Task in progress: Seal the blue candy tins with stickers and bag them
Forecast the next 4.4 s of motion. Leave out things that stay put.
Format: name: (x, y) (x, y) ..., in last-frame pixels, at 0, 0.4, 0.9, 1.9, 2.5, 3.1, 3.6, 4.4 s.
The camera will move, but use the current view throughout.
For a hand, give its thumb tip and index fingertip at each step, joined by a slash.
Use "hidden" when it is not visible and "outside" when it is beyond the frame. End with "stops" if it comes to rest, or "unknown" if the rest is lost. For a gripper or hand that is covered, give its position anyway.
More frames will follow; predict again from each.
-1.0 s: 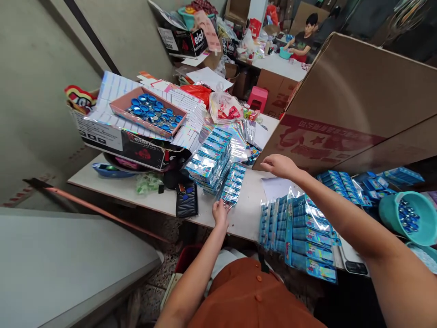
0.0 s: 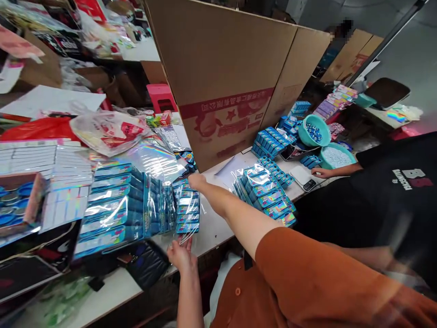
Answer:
clear bag of six blue candy tins: (187, 210) (186, 207) (187, 209) (190, 246) (206, 241) (213, 241) (212, 243) (200, 240)
left hand: (176, 239)/(175, 242) (171, 234)/(172, 236) (172, 234)/(178, 228) (187, 262)/(185, 263) (194, 251)/(188, 248) (197, 255)/(177, 271) (206, 248)/(212, 242) (218, 246)/(213, 245)
right hand: (192, 183)/(193, 182) (193, 182)/(193, 182) (183, 191)/(189, 184) (182, 209)/(188, 210) (225, 215)/(223, 216) (237, 236)/(230, 221) (234, 246)/(224, 231) (223, 243)/(226, 241)

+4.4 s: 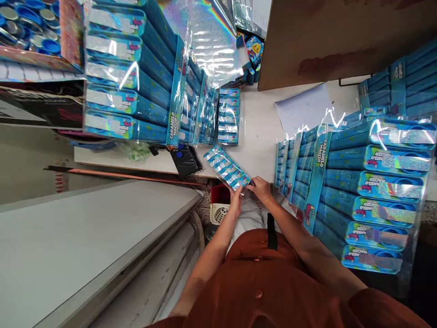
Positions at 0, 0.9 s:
clear bag of six blue candy tins: (227, 169) (235, 179)
left hand: (241, 186)/(237, 180) (217, 162)/(219, 160)

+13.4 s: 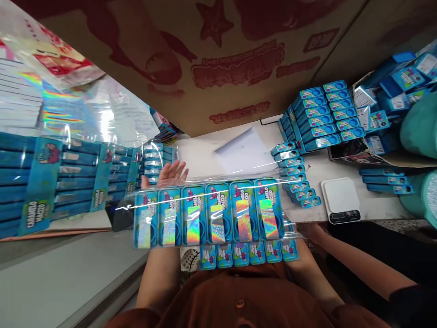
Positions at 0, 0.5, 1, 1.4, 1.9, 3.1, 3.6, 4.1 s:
tall stack of bagged blue candy tins: (208, 213) (219, 185) (225, 189) (216, 233) stops

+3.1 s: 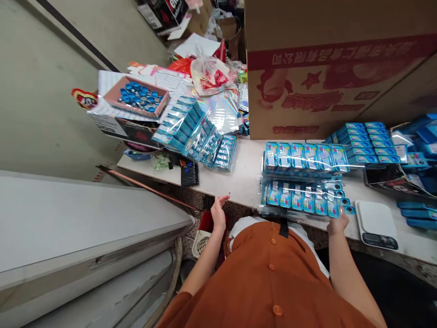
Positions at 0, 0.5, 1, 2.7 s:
left hand: (216, 198)/(228, 198) (218, 196)/(222, 193) (212, 176)/(208, 165) (235, 211)/(235, 201)

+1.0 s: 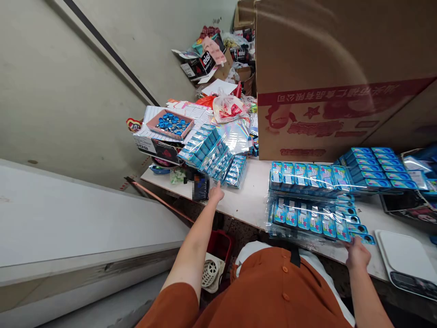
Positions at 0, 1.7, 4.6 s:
left hand: (222, 191)/(220, 180) (242, 227)/(242, 217) outside
right hand: (353, 238)/(350, 240) (334, 303)/(316, 289) outside

